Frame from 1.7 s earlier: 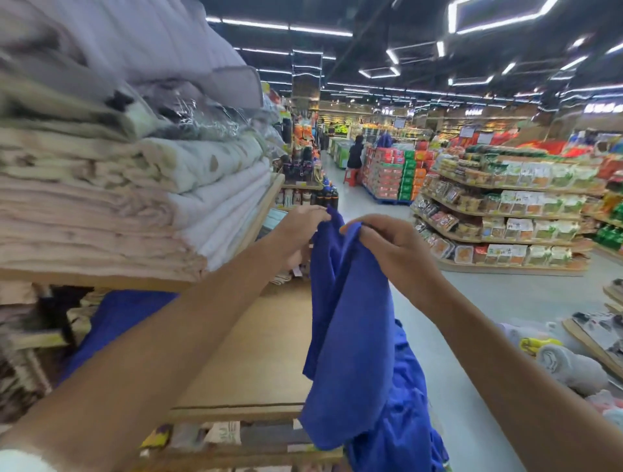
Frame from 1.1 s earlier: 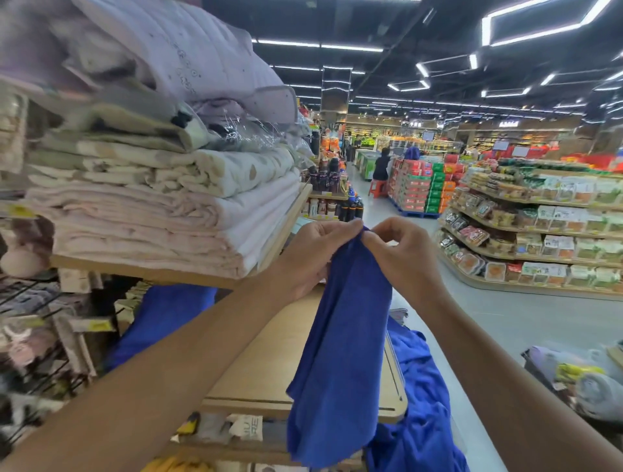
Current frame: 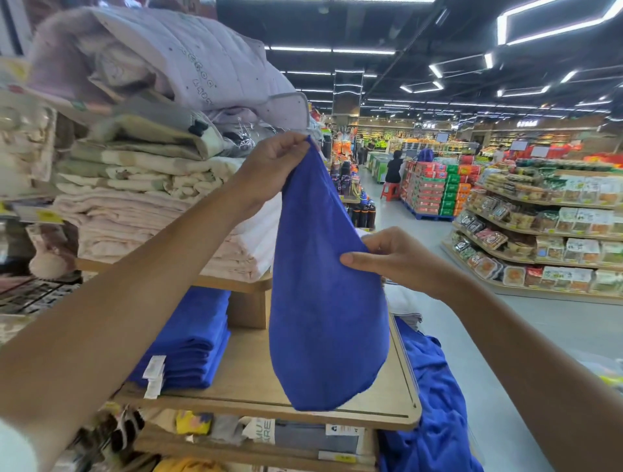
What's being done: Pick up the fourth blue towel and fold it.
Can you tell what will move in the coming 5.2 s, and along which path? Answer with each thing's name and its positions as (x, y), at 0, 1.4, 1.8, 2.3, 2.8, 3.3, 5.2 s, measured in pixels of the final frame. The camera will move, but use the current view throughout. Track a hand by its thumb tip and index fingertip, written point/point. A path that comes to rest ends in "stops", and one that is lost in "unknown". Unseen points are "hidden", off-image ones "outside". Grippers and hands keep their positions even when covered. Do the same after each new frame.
blue towel: (326, 292) (328, 432) (325, 379) (323, 384) (323, 384) (320, 406) (326, 371)
left hand: (303, 144)/(319, 152) (243, 334)/(242, 339) (260, 303)/(260, 304) (254, 367)/(258, 366) (260, 434)/(260, 431) (237, 459)/(235, 457) (275, 299)/(270, 296)
right hand: (341, 257)/(361, 263) (416, 368)/(415, 365) (392, 322)/(388, 320) (379, 364)/(378, 349) (376, 453)/(384, 447) outside/(392, 471) (394, 316)/(388, 313)

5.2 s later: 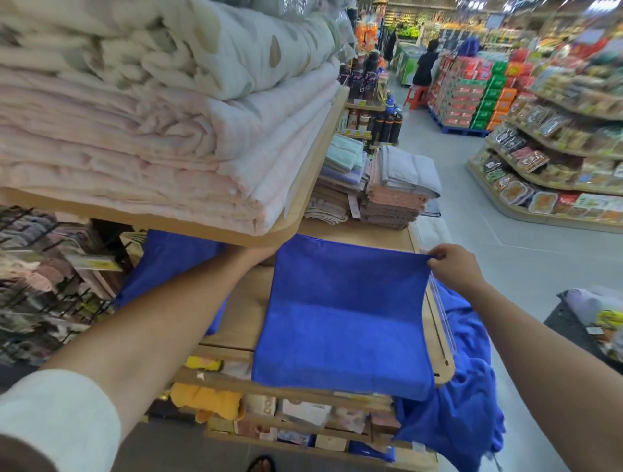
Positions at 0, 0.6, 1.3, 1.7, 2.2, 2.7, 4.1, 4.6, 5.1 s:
blue towel: (346, 316) (348, 358) (346, 350) (345, 326) (350, 322) (348, 322) (303, 319) (312, 314) (320, 280)
left hand: (288, 238)/(282, 234) (266, 368)/(269, 363) (316, 342)/(304, 310) (319, 312)/(308, 286) (358, 346)/(342, 309) (369, 368)/(337, 306) (260, 290)/(280, 295) (314, 317)/(310, 291) (333, 290)/(327, 271)
right hand: (435, 264)/(427, 259) (443, 406)/(434, 403) (376, 349)/(394, 324) (374, 317)/(389, 296) (412, 326)/(428, 316) (407, 331)/(419, 327) (287, 279)/(296, 270) (362, 303)/(369, 292) (374, 322)/(385, 304)

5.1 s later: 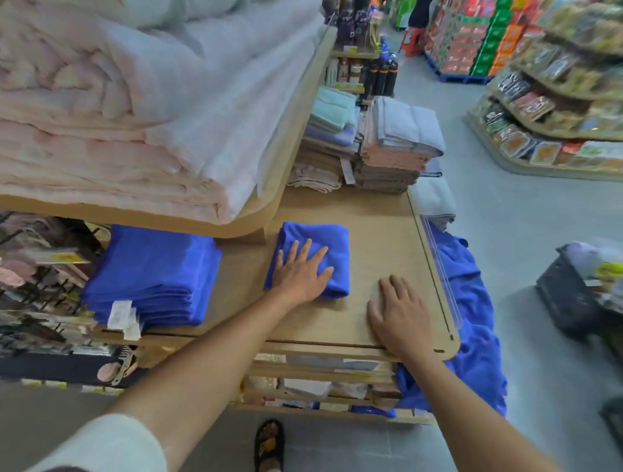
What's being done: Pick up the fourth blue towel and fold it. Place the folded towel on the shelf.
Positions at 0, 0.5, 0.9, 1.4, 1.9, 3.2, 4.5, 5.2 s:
blue towel: (313, 257) (313, 212) (304, 212) stops
blue towel with white tag: (470, 307) (470, 307) (470, 307) (475, 327) (514, 311) (377, 318) (338, 310) (325, 317)
left hand: (329, 266)/(321, 246) (323, 221)/(316, 206) (379, 292)/(381, 270) (391, 336)/(389, 306) (466, 358)/(452, 296) (352, 296)/(353, 294) (292, 280)/(304, 267) (302, 428)/(295, 408)
right hand: (373, 299)/(385, 279) (373, 300)/(386, 279) (392, 295)/(387, 287) (495, 358)/(502, 369) (540, 264)/(528, 269) (470, 241)/(470, 254) (385, 285)/(378, 258) (355, 346)/(355, 316)

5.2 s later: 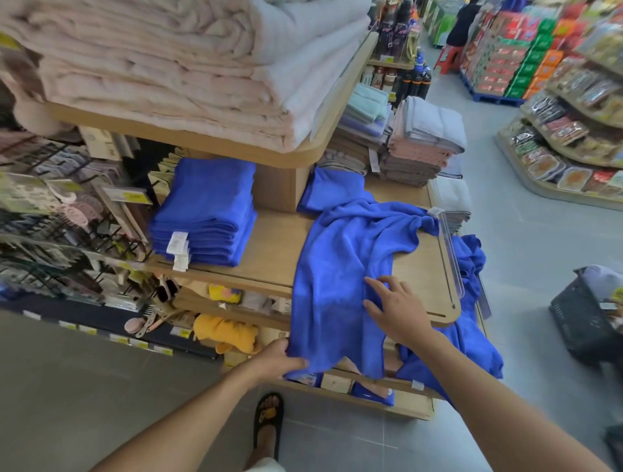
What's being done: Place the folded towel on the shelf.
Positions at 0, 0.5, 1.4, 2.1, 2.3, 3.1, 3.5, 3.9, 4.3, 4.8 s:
blue towel with white tag: (341, 277) (344, 286) (351, 269) (354, 264) (351, 263) (389, 275) (395, 277) (385, 222) (393, 137) (405, 167)
left hand: (312, 363)/(306, 350) (317, 360)/(329, 364) (365, 197)/(372, 200) (361, 190)/(361, 192) (360, 199)/(361, 199) (398, 203)/(405, 203) (419, 194)/(424, 198) (473, 31)/(476, 31) outside outside
right hand: (366, 300)/(368, 277) (334, 410)/(332, 358) (397, 303)/(398, 328) (403, 287)/(409, 308) (404, 286)/(405, 310) (419, 209)/(416, 205) (419, 199)/(425, 207) (471, 137)/(458, 143) (483, 156)/(477, 171) (596, 145)/(579, 120)

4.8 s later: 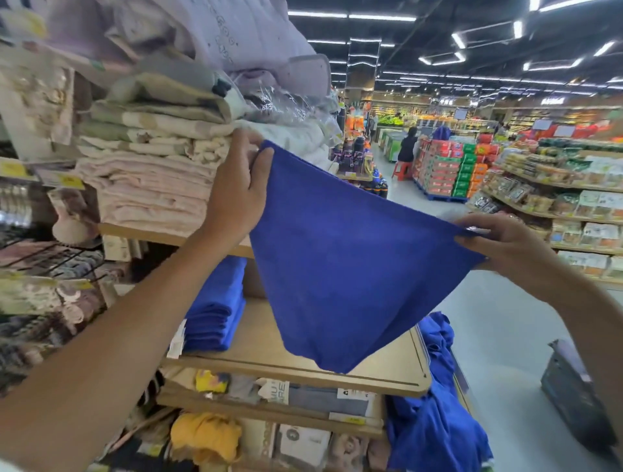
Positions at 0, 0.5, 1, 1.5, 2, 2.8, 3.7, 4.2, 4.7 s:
blue towel with white tag: (346, 258) (339, 399) (331, 340) (329, 346) (329, 346) (329, 346) (330, 356) (333, 332) (332, 361)
left hand: (267, 149)/(264, 150) (266, 313)/(271, 323) (274, 273)/(273, 277) (290, 300)/(291, 289) (265, 391)/(266, 397) (276, 323)/(277, 317) (285, 284)/(286, 287) (282, 260)/(274, 258) (257, 357)/(262, 353)
right hand: (457, 240)/(442, 227) (425, 349)/(431, 349) (403, 296)/(404, 297) (382, 306)/(387, 299) (369, 404)/(371, 410) (386, 348)/(384, 351) (383, 302)/(384, 308) (394, 277)/(393, 275) (410, 387)/(407, 380)

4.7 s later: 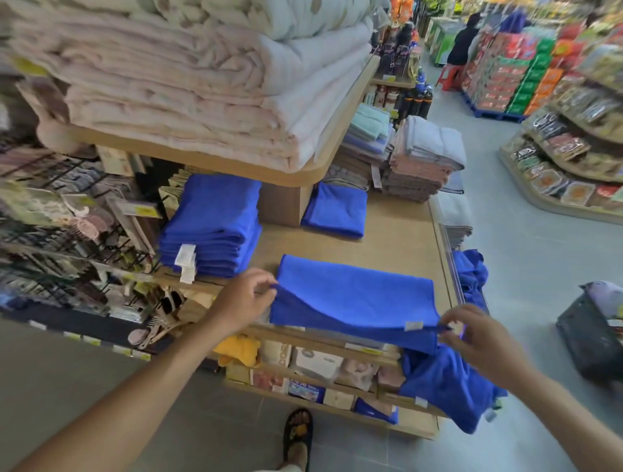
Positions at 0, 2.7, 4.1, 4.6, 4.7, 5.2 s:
blue towel with white tag: (355, 300) (311, 270) (330, 256) (355, 184) (349, 194) (346, 199)
left hand: (272, 291)/(278, 288) (359, 319)/(331, 324) (313, 238)/(309, 240) unknown
right hand: (442, 336)/(442, 331) (310, 260)/(313, 260) (340, 246)/(344, 237) (361, 178)/(362, 180) (350, 192)/(355, 196) (385, 206)/(391, 200)

